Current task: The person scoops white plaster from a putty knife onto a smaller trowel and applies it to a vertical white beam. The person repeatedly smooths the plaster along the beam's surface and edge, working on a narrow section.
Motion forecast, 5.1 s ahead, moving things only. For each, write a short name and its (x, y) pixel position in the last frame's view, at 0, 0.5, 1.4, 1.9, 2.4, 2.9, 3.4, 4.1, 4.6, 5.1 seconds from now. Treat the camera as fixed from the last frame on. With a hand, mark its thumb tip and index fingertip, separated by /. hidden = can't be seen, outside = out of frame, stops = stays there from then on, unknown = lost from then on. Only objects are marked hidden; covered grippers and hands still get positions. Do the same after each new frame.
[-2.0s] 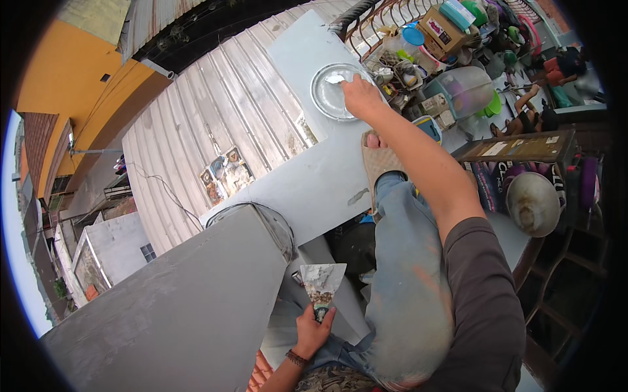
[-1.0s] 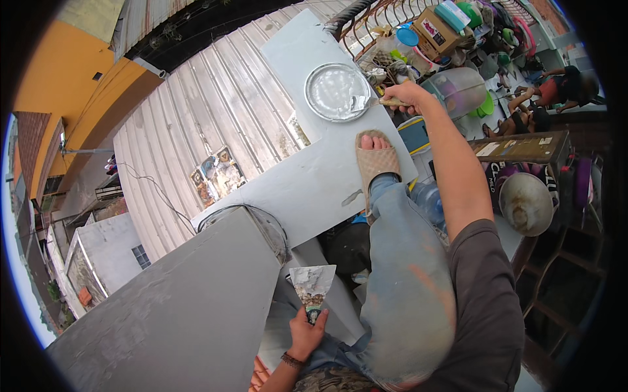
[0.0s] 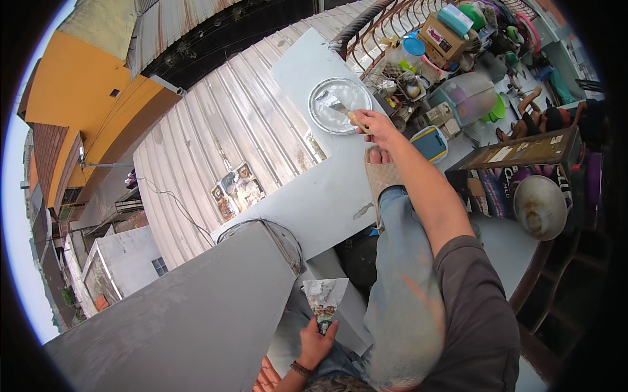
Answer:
wide putty knife with green and black handle: (324, 305) (324, 312) outside outside outside outside outside outside outside outside
narrow putty knife with wooden handle: (347, 113) (442, 162) outside hidden hidden outside outside outside outside outside
left hand: (337, 322)/(328, 319) (337, 334)/(327, 328) outside outside outside outside outside outside outside outside
right hand: (354, 113)/(352, 115) (468, 175)/(443, 156) unknown

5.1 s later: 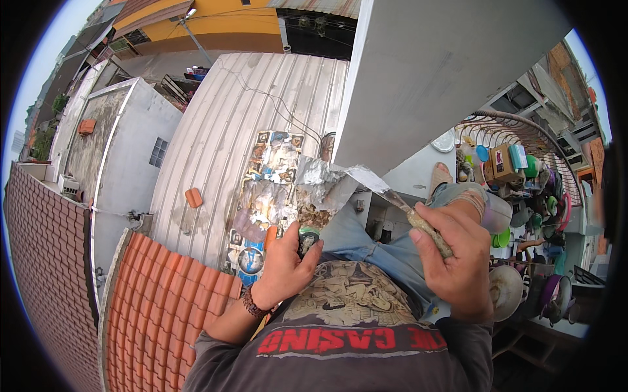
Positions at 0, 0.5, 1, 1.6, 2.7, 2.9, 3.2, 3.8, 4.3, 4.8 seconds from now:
wide putty knife with green and black handle: (316, 208) (306, 203) (304, 203) (308, 207) (309, 211) (309, 216) (311, 223) (315, 225) stops
narrow putty knife with wooden handle: (400, 204) (367, 197) (358, 201) (360, 209) (361, 210) (367, 213) (383, 216) (376, 224) (372, 227) (371, 224)
left hand: (321, 242)/(306, 241) (313, 236)/(297, 236) (316, 237)/(305, 235) (319, 242)/(314, 231) (321, 246)/(319, 243) (321, 247)/(320, 244) (324, 254)/(324, 246) (327, 260)/(328, 250) stops
right hand: (420, 232)/(425, 206) (390, 227)/(390, 200) (380, 231)/(374, 207) (386, 235)/(376, 212) (390, 236)/(380, 212) (392, 242)/(383, 220) (405, 246)/(396, 221) (400, 255)/(391, 229) stops

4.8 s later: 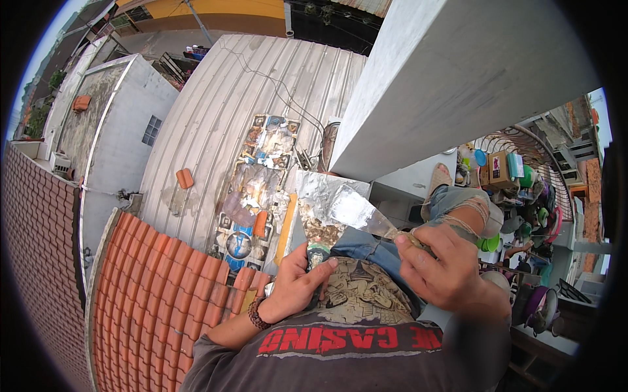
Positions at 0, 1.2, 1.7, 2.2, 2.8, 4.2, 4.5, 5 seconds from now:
wide putty knife with green and black handle: (324, 221) (317, 209) (308, 200) (303, 196) (316, 207) (415, 196) stops
narrow putty knife with wooden handle: (385, 228) (388, 216) (393, 214) (352, 233) (377, 241) (431, 236) stops
left hand: (335, 260)/(335, 250) (330, 244)/(321, 243) (321, 239)/(313, 225) (327, 234)/(320, 223) (331, 240)/(325, 233) (414, 227)/(404, 222) stops
right hand: (407, 262)/(405, 237) (407, 251)/(409, 224) (421, 226)/(408, 218) (377, 246)/(361, 239) (394, 261)/(378, 249) (433, 257)/(428, 242) stops

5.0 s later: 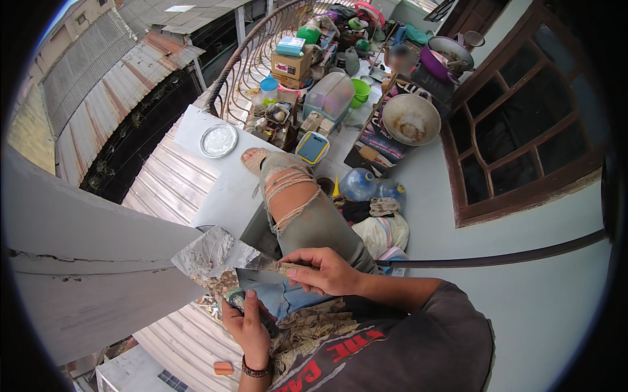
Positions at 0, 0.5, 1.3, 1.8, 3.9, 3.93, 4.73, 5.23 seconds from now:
wide putty knife with green and black handle: (221, 278) (221, 276) (213, 246) (212, 246) (215, 246) (215, 243) (215, 231) (217, 235)
narrow putty knife with wooden handle: (270, 265) (270, 263) (260, 232) (257, 230) (264, 230) (264, 229) (272, 220) (268, 220)
left hand: (249, 290)/(246, 293) (250, 289)/(246, 289) (233, 255)/(239, 264) (231, 256)/(238, 269) (233, 253)/(237, 262) (234, 253)/(237, 261) (237, 243)/(239, 251) (234, 246)/(240, 258)
right hand: (288, 272)/(276, 265) (289, 271)/(277, 263) (283, 247)/(266, 232) (281, 248)/(264, 228) (286, 246)/(270, 228) (287, 246)/(271, 228) (291, 237)/(275, 218) (290, 238)/(273, 217)

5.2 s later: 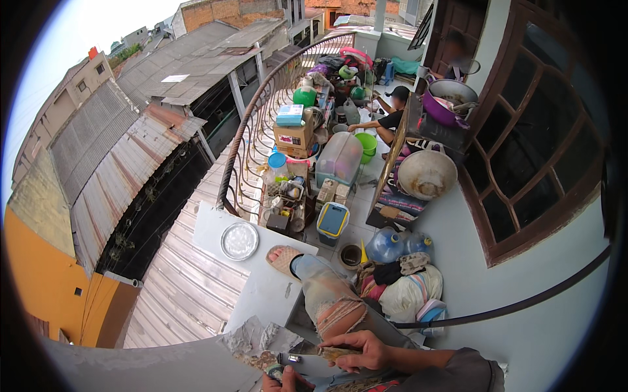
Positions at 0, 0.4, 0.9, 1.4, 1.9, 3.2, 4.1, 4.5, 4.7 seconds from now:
wide putty knife with green and black handle: (264, 358) (265, 357) (267, 357) (269, 359) (272, 370) (287, 379) (280, 382) (276, 380) (272, 377)
narrow putty knife with wooden handle: (314, 349) (313, 348) (311, 348) (316, 345) (325, 333) (321, 340) (238, 240) (221, 237) (215, 236)
left hand: (283, 366)/(290, 375) (285, 364)/(288, 368) (286, 366)/(290, 371) (290, 370)/(293, 375) (305, 384)/(292, 380) (317, 389)/(299, 386) (311, 389)/(297, 387) (299, 381)/(292, 383) (301, 382)/(289, 377)

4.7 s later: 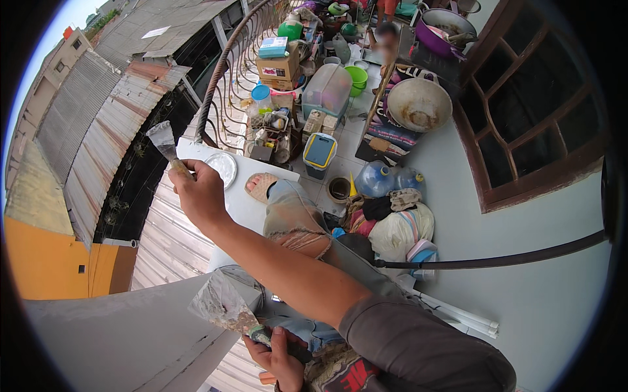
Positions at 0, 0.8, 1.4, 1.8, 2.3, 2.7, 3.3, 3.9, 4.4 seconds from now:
wide putty knife with green and black handle: (241, 320) (243, 314) (245, 313) (247, 311) (246, 308) (247, 311) (250, 315) (279, 353) outside
narrow putty knife with wooden handle: (174, 159) (173, 156) (173, 157) (174, 158) (170, 156) (172, 158) (165, 155) (184, 159) (145, 272)
left hand: (272, 327)/(261, 321) (276, 323)/(262, 318) (278, 320)/(262, 316) (280, 320)/(261, 312) (280, 319)/(265, 314) (279, 318)/(264, 311) (283, 321)/(271, 316) (309, 361)/(303, 364) outside
right hand: (172, 169)/(175, 170) (174, 167)/(177, 167) (174, 168)/(177, 168) (173, 169)/(177, 168) (171, 169)/(174, 170) (173, 171)/(176, 171) (169, 165)/(172, 166) (191, 168)/(192, 168) (165, 282)/(156, 267)

